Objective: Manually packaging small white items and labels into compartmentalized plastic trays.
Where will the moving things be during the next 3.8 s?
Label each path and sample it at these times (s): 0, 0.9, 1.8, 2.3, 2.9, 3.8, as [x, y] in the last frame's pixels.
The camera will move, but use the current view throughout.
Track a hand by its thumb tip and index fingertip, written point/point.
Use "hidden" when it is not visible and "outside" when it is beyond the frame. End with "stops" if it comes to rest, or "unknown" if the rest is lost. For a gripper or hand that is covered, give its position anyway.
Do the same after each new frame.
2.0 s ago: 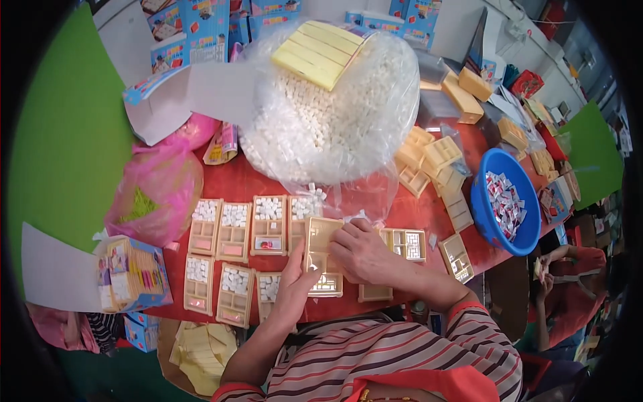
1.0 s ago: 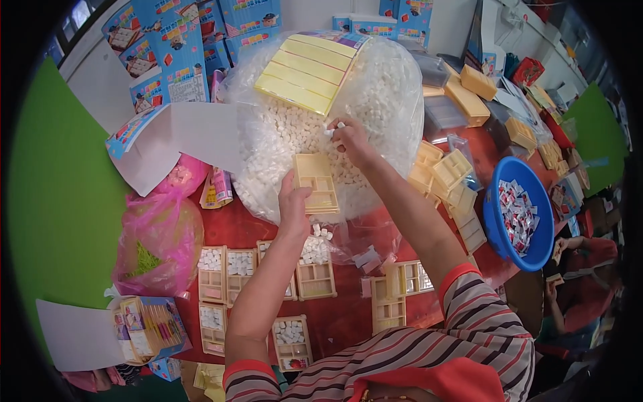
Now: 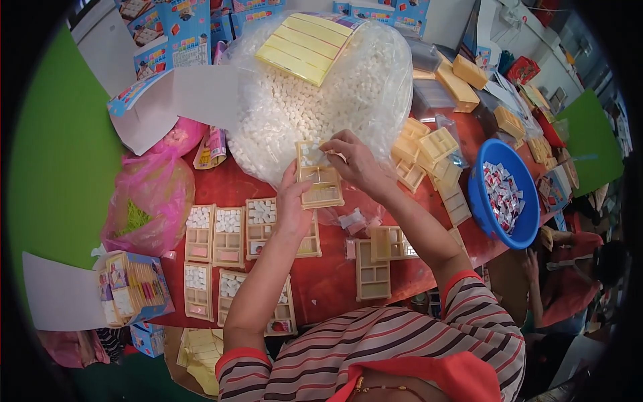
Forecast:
beige compartment tray: [320, 175] [324, 292] [328, 292] [324, 293] stops
left hand: [308, 183]/[303, 156] [314, 309]/[303, 281] [330, 308]/[314, 273] [301, 302]/[283, 273] [337, 302]/[319, 266] [331, 305]/[327, 268]
right hand: [332, 156]/[324, 146] [333, 257]/[327, 252] [340, 284]/[334, 275] [339, 295]/[337, 292] [344, 269]/[337, 258] [405, 238]/[409, 234]

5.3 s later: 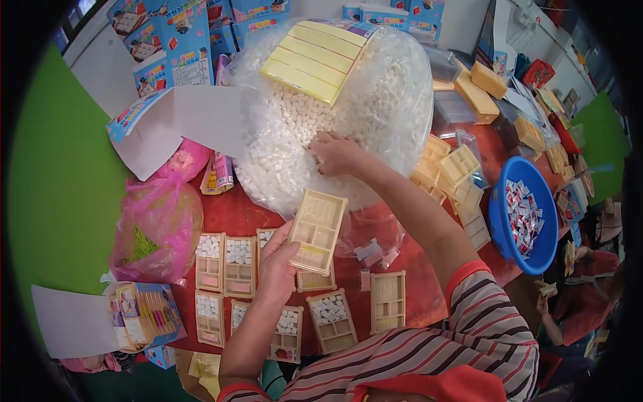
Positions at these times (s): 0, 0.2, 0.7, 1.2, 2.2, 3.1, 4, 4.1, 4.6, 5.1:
beige compartment tray: [316, 232] [306, 217] [328, 177] [325, 177] [345, 266] [336, 215] [419, 282] [421, 281] [422, 285] [427, 276]
left hand: [297, 243]/[300, 219] [287, 228]/[291, 207] [313, 180]/[317, 165] [311, 185]/[314, 169] [327, 281]/[328, 255] [321, 224]/[320, 202] [403, 302]/[406, 278] [407, 307]/[408, 284] [387, 315]/[391, 295] [375, 291]/[384, 275]
right hand: [320, 162]/[312, 147] [318, 165]/[311, 154] [322, 146]/[315, 142] [338, 149]/[326, 140] [339, 178]/[331, 171] [333, 172]/[326, 167] [424, 253]/[412, 246] [429, 255]/[418, 248] [424, 277]/[430, 252] [414, 281]/[423, 254]

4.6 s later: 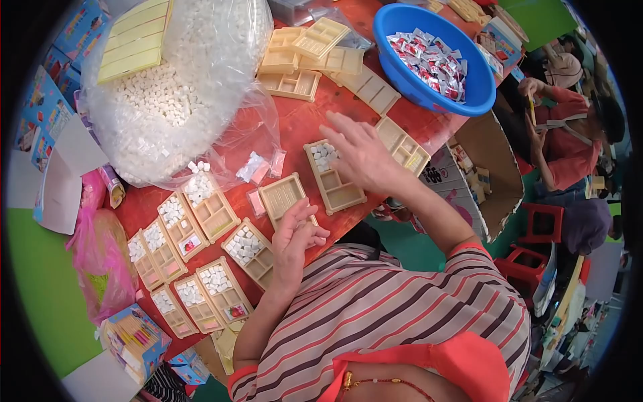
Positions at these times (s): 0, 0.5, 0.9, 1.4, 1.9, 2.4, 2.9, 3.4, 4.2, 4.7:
beige compartment tray: [335, 175] [339, 162] [336, 168] [336, 168] [333, 172] [329, 171] [324, 170] [326, 168] [312, 171] [312, 171]
left hand: [307, 224]/[305, 200] [267, 204]/[266, 181] [185, 110]/[184, 99] [173, 108]/[173, 106] [308, 141]/[308, 134] [317, 141]/[317, 127] [284, 170]/[284, 155] [290, 205]/[291, 186] [245, 166]/[247, 153] [242, 230]/[238, 208]
right hand: [333, 165]/[324, 135] [328, 174]/[322, 141] [324, 178]/[322, 147] [329, 180]/[322, 153] [350, 161]/[347, 136] [344, 163]/[341, 140] [345, 151]/[343, 139] [334, 151]/[331, 125] [314, 204]/[300, 189] [307, 205]/[295, 199]

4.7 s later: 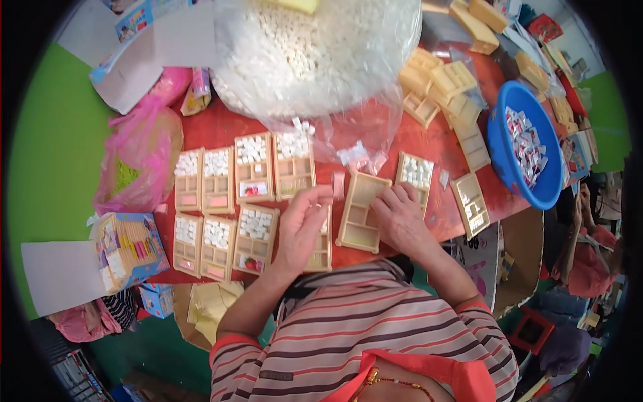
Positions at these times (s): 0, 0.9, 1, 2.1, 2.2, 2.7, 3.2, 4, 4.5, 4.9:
beige compartment tray: [364, 211] [282, 133] [284, 133] [313, 88] [310, 90] [313, 93] [310, 104] [268, 204] [271, 222] [314, 233]
left hand: [324, 208]/[328, 187] [274, 146]/[264, 111] [276, 142]/[268, 110] [300, 82]/[296, 64] [300, 87]/[294, 71] [301, 97]/[294, 78] [299, 111]/[294, 87] [254, 219]/[248, 185] [258, 237]/[250, 202] [300, 247]/[296, 209]
right hand: [382, 216]/[377, 206] [300, 76]/[297, 67] [300, 78]/[296, 70] [298, 62]/[292, 58] [299, 70]/[293, 65] [308, 74]/[299, 70] [323, 76]/[314, 71] [336, 256]/[340, 246] [343, 246]/[345, 245] [343, 246]/[343, 241]

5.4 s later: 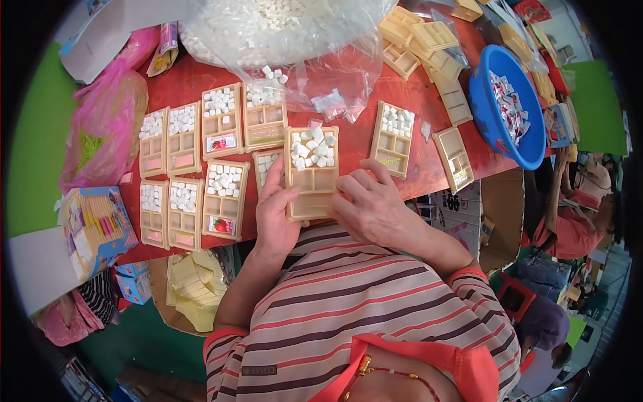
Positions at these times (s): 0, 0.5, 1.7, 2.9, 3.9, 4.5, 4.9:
beige compartment tray: [312, 173] [337, 174] [337, 183] [329, 175] stops
small pink packet: [313, 133] [313, 133] [313, 137] [318, 162] [340, 202] stops
small pink packet: hidden hidden hidden [346, 108] hidden [343, 110] [324, 167]
small pink packet: [354, 112] [354, 112] [354, 112] [354, 112] hidden [349, 124] [360, 120]
white strawberry-print sachet: [327, 102] [327, 102] [327, 102] [327, 102] [327, 102] [331, 101] [338, 68]
left hand: [293, 189]/[289, 152] [326, 189]/[321, 153] [332, 208]/[336, 172] [314, 165]/[319, 145] [293, 109]/[305, 97] [311, 97]/[319, 89] [329, 91]/[336, 87]
right hand: [342, 211]/[341, 203] [361, 179]/[356, 164] [328, 135]/[321, 127] [325, 167]/[330, 158] [343, 122]/[344, 117] [351, 116]/[352, 108] [335, 171]/[336, 164]

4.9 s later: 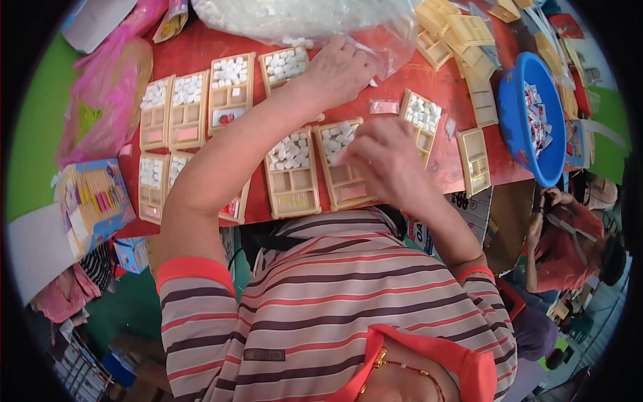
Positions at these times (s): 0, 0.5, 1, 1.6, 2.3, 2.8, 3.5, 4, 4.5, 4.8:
beige compartment tray: [292, 173] [292, 173] [292, 173] [283, 184] [287, 160] stops
beige compartment tray with white pieces: [288, 80] [290, 84] [300, 85] stops
small pink packet: [342, 158] [287, 199] [287, 199] [287, 199] [287, 199] [287, 199] [287, 199] [287, 199] [287, 199] hidden
white strawberry-print sachet: [366, 50] [327, 107] [311, 202] [311, 190] [308, 210] [207, 218] [160, 220] hidden hidden hidden
left hand: [352, 73]/[360, 70] [316, 113]/[319, 107] [299, 213]/[297, 206] [283, 231]/[286, 221] [296, 217]/[300, 202] [184, 240]/[173, 228] [171, 222]/[154, 211] [166, 216]/[142, 208] [266, 267]/[294, 188] [508, 387]/[571, 375]
right hand: [351, 162]/[353, 155] [333, 178]/[332, 160] [326, 199]/[325, 193] [323, 187]/[325, 188] [325, 203]/[322, 199] [223, 212]/[225, 209] [167, 213]/[165, 206] [193, 198]/[197, 190] [524, 115]/[526, 114] [515, 130]/[532, 109]

